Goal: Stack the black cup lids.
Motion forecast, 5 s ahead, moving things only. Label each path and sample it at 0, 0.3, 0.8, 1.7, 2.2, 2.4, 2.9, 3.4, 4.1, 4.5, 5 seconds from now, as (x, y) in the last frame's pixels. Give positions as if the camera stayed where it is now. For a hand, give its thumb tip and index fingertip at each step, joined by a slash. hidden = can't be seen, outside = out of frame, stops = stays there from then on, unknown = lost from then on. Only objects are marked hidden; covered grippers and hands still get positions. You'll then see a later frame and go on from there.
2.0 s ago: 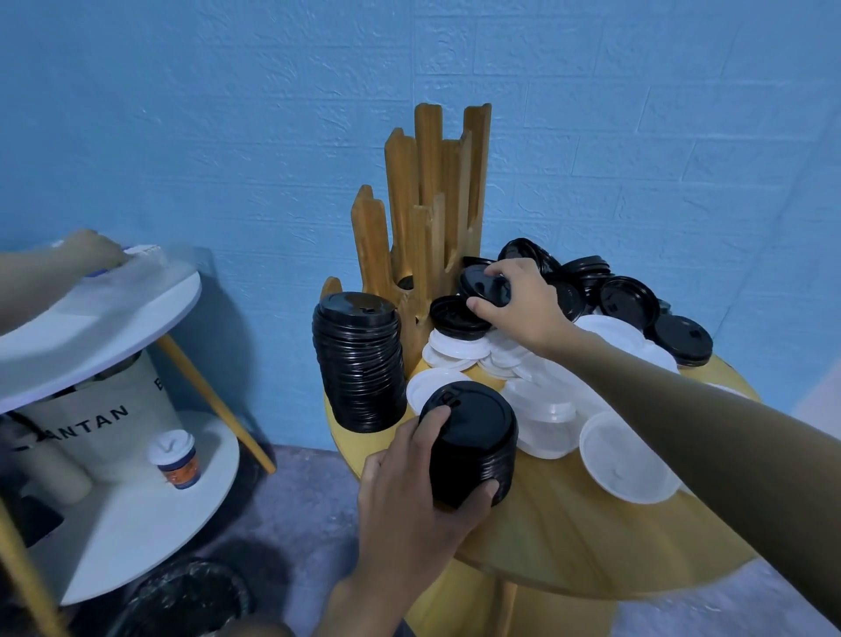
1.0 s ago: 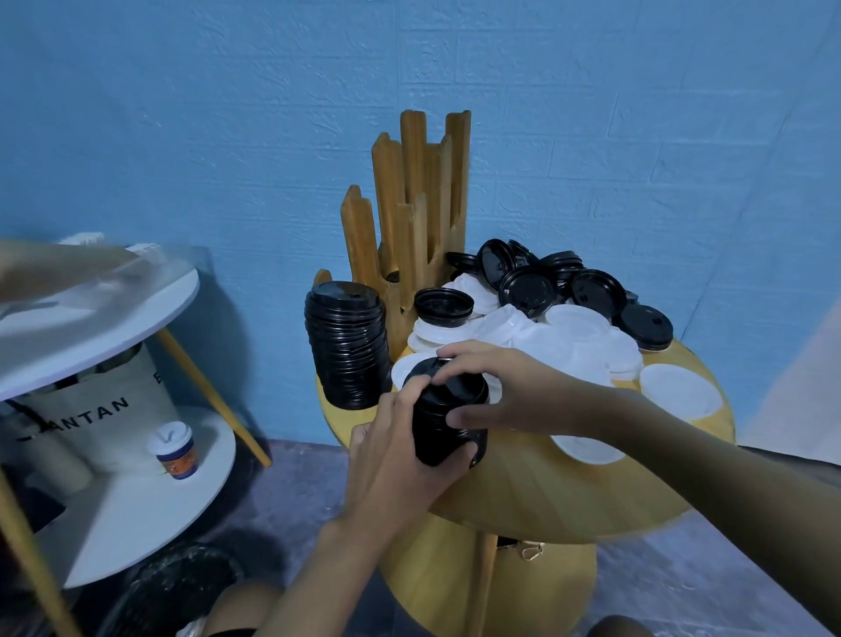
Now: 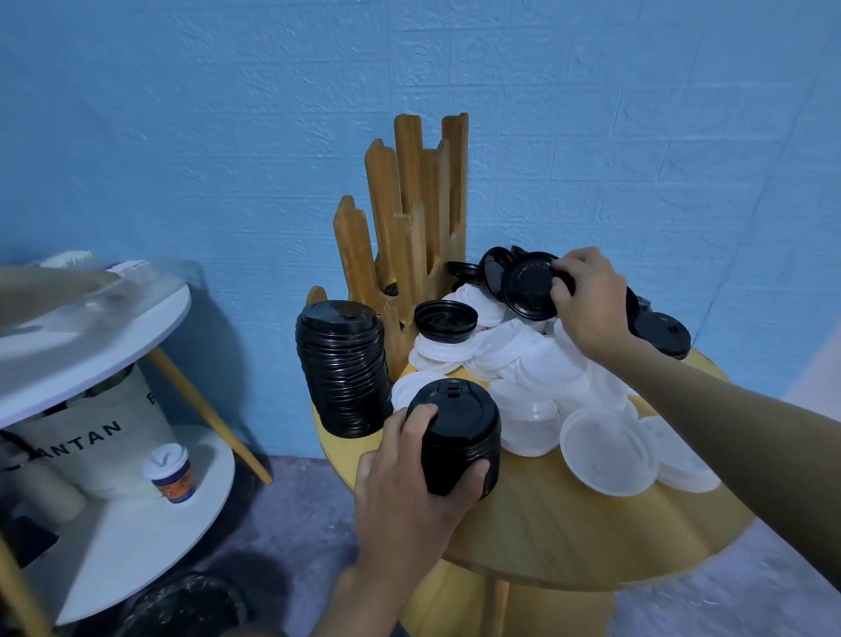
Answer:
black cup lid: (536, 286) (518, 292) (464, 402) (456, 409) (454, 407) (453, 408) hidden hidden hidden hidden hidden
black cup lid: (445, 317) (445, 317) (445, 317) (444, 317) (445, 304) (454, 324) (475, 371) (458, 403) (454, 402) (453, 404) hidden
black cup lid: hidden hidden hidden hidden (442, 324) (442, 324) (442, 324) (442, 324) (445, 316) (453, 310) (475, 376)
left hand: (482, 459)/(434, 406) (481, 458)/(434, 404) (486, 467)/(407, 393) (485, 464)/(435, 400) (484, 462)/(432, 401) (482, 461)/(433, 401) (486, 461)/(431, 393) stops
right hand: (561, 280)/(554, 269) (547, 283)/(548, 267) (464, 418)/(456, 391) (459, 329)/(455, 313) (463, 300)/(459, 310) (473, 293)/(471, 291) (484, 364)/(480, 341) (453, 401)/(435, 380) (459, 322)/(456, 330) (477, 317)/(477, 316) (513, 353)/(482, 345)

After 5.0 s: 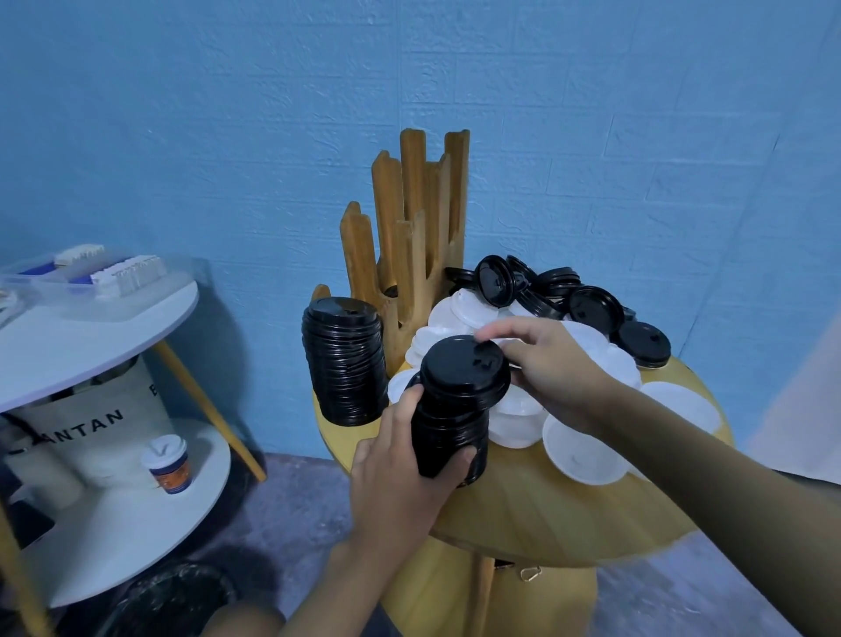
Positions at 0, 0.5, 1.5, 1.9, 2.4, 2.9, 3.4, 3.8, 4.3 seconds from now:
black cup lid: (465, 369) (460, 371) (445, 384) (446, 385) (452, 385) (446, 378) (445, 379) hidden hidden
black cup lid: (494, 281) (494, 281) (494, 281) (494, 281) (494, 281) (491, 275) (481, 279) (455, 342) (441, 361)
left hand: (471, 447)/(420, 384) (472, 449)/(420, 382) (471, 454)/(403, 383) (471, 455)/(397, 367) (481, 441)/(430, 368) (478, 441)/(428, 367) (476, 437)/(425, 365) (478, 434)/(424, 364) (481, 438)/(409, 362)
right hand: (501, 351)/(473, 342) (451, 385)/(455, 361) (438, 411)/(434, 368) (450, 416)/(433, 379) (453, 376)/(446, 362) (471, 292)/(468, 287) (491, 285)/(496, 269) (493, 333)/(480, 312) (458, 356)/(459, 359)

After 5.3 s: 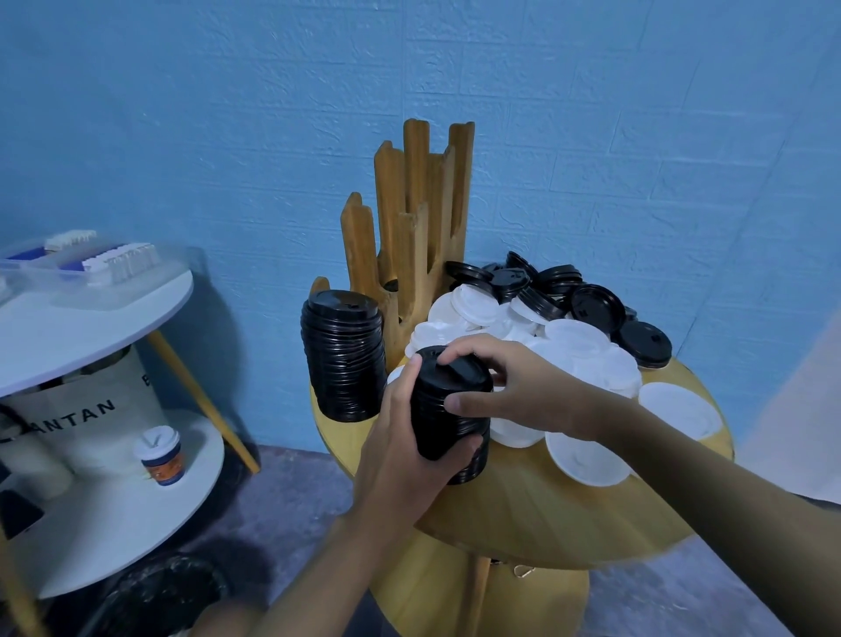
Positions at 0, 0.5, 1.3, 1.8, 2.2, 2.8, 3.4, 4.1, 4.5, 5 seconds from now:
black cup lid: (595, 309) (599, 303) (603, 311) (507, 312) (463, 357) (453, 365) (459, 363) (462, 363) hidden hidden
black cup lid: (644, 343) (644, 343) (644, 343) (644, 343) (644, 343) (644, 343) (633, 330) (531, 305) (462, 355) (455, 362)
right hand: (442, 400)/(434, 362) (541, 309)/(543, 302) (556, 293)/(561, 301) (525, 303)/(532, 284) (462, 361)/(458, 338) (514, 336)/(512, 317) (611, 341)/(632, 327) (523, 319)/(522, 293) (462, 368)/(443, 338) (456, 377)/(439, 353)

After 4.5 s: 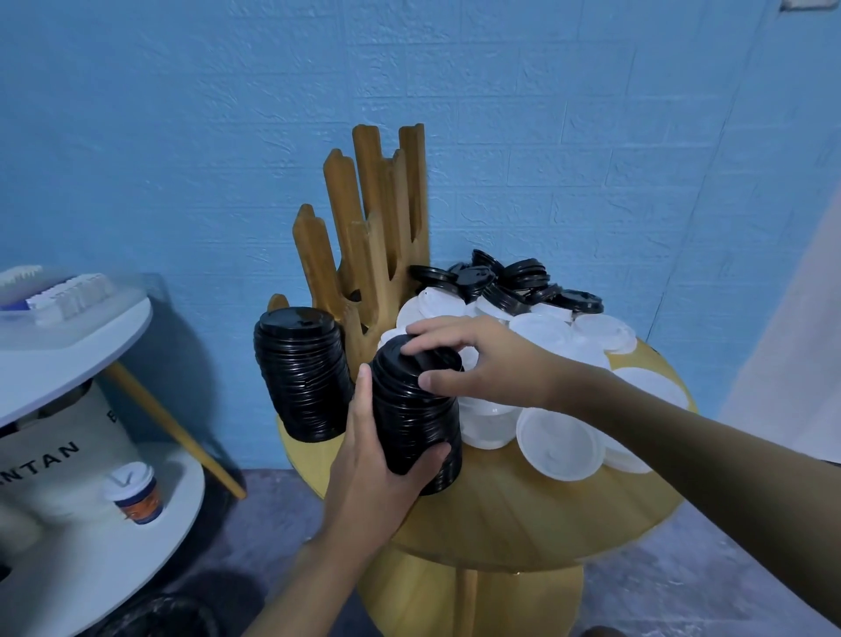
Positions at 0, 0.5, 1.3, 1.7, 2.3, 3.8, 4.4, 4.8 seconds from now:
black cup lid: (505, 299) (505, 299) (495, 294) (495, 283) (410, 353) (400, 369) stops
right hand: (419, 377)/(398, 348) (413, 387)/(395, 363) (479, 308)/(503, 301) (482, 295)/(500, 279) (409, 384)/(404, 336) (404, 344)/(392, 337) (430, 275)/(432, 266) (434, 274)/(432, 269)

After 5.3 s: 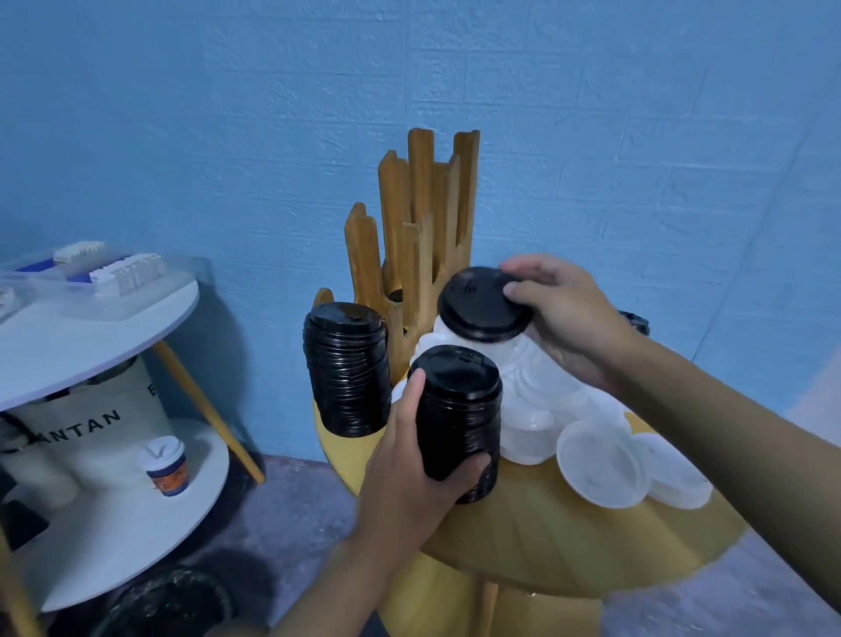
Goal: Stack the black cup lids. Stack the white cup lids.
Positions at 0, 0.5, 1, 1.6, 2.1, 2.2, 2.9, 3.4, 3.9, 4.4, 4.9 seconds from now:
stack of black cup lids: (457, 427) (443, 431) (383, 424) (375, 416) stops
black cup lid: (485, 303) (447, 369) (381, 370) (375, 362) stops
white cup lid: (603, 462) (603, 462) hidden hidden (590, 460) (596, 462) (560, 522) (562, 528) (561, 536) hidden hidden
white cup lid: (673, 472) (673, 472) (673, 472) (673, 472) (673, 472) (673, 472) (678, 483) (676, 477) (592, 521) (566, 519) (568, 521)
left hand: (495, 461)/(419, 370) (475, 465)/(397, 371) (409, 456)/(331, 376) (437, 498)/(407, 462) (533, 506)/(532, 460) (548, 518)/(532, 444) (581, 575)/(542, 449) (584, 573)/(549, 472) (594, 573)/(547, 448) (587, 574)/(563, 470) (582, 563)/(559, 475)
right hand: (505, 291)/(497, 271) (439, 399)/(428, 358) (389, 416)/(369, 359) (530, 468)/(537, 424) (593, 506)/(588, 504) (599, 502)/(592, 499) (659, 492)/(682, 466) (650, 482)/(694, 469) (588, 560)/(602, 510) (572, 550)/(556, 510) (672, 459)/(676, 438)

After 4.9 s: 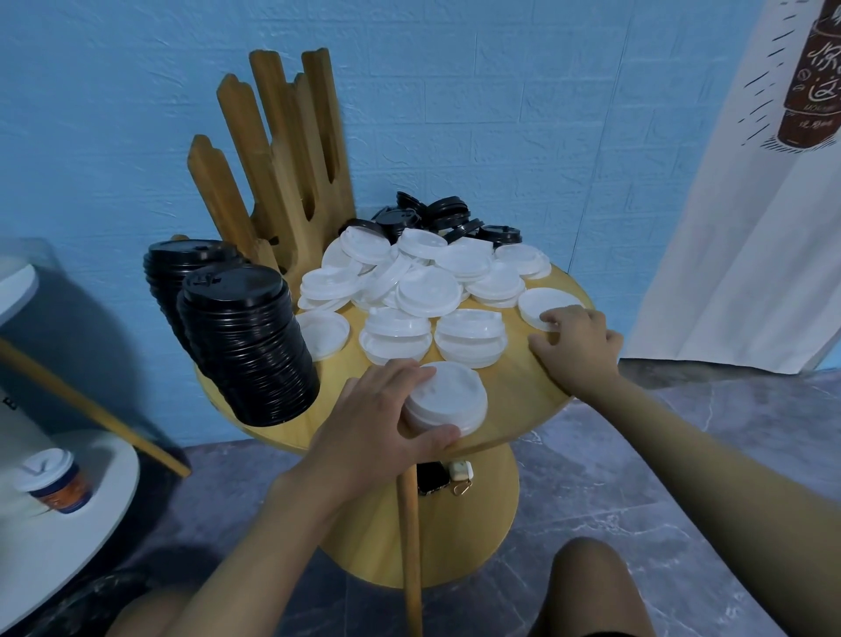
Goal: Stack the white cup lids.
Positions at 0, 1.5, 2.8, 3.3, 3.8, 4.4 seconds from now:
white cup lid: (549, 307) (479, 358) (438, 385) (438, 384) (436, 383) hidden
white cup lid: (470, 327) (470, 327) (481, 313) (489, 308) (473, 343) (435, 376)
left hand: (458, 424)/(436, 361) (462, 424)/(420, 341) (455, 418)/(423, 360) (454, 421)/(423, 361) (458, 419)/(417, 343) (458, 420)/(426, 355)
right hand: (537, 335)/(541, 318) (474, 380)/(480, 353) (477, 326)/(493, 295) (471, 312)/(503, 306) (467, 371)/(485, 338) (450, 391)/(437, 371)

